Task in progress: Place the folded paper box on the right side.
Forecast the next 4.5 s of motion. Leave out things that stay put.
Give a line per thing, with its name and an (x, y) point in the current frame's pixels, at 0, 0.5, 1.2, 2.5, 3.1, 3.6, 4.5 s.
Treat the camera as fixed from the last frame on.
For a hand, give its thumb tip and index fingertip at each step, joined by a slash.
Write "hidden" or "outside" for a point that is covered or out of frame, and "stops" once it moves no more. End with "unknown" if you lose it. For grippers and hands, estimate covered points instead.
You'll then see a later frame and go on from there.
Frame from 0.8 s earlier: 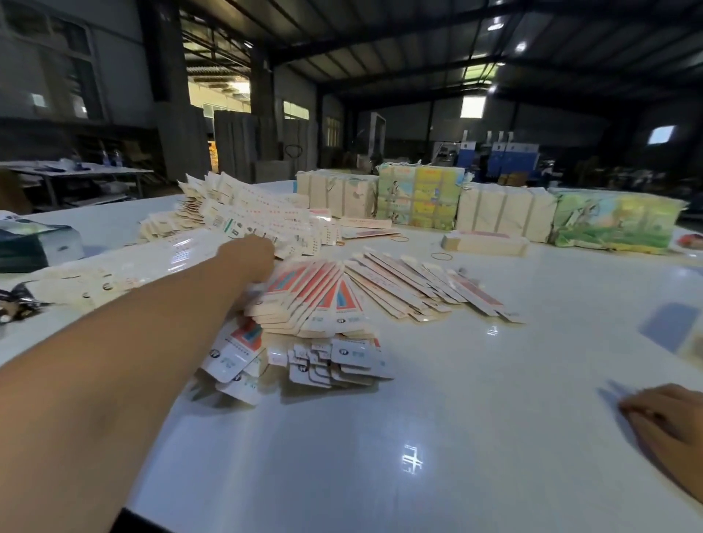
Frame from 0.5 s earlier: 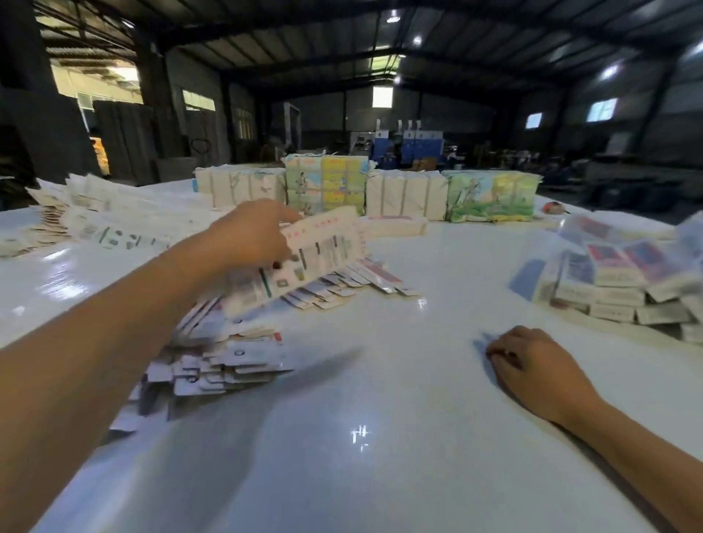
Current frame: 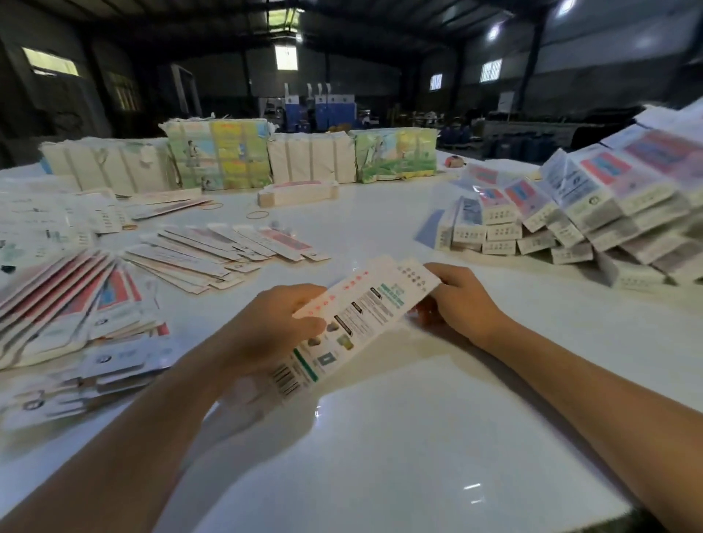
pink and white paper box: (343, 324) (376, 312) (347, 293) (365, 295) (369, 311) (377, 307) (375, 305)
left hand: (324, 319)/(346, 300) (361, 346)/(361, 304) (363, 308)/(326, 279) (386, 306)/(351, 298) (395, 316)/(352, 307) (394, 321)/(352, 302) (395, 319)/(354, 289)
right hand: (422, 286)/(404, 293) (418, 289)/(403, 269) (413, 276)/(400, 258) (416, 257)/(435, 244) (395, 271)/(398, 296) (413, 284)/(394, 289) (413, 274)/(403, 289)

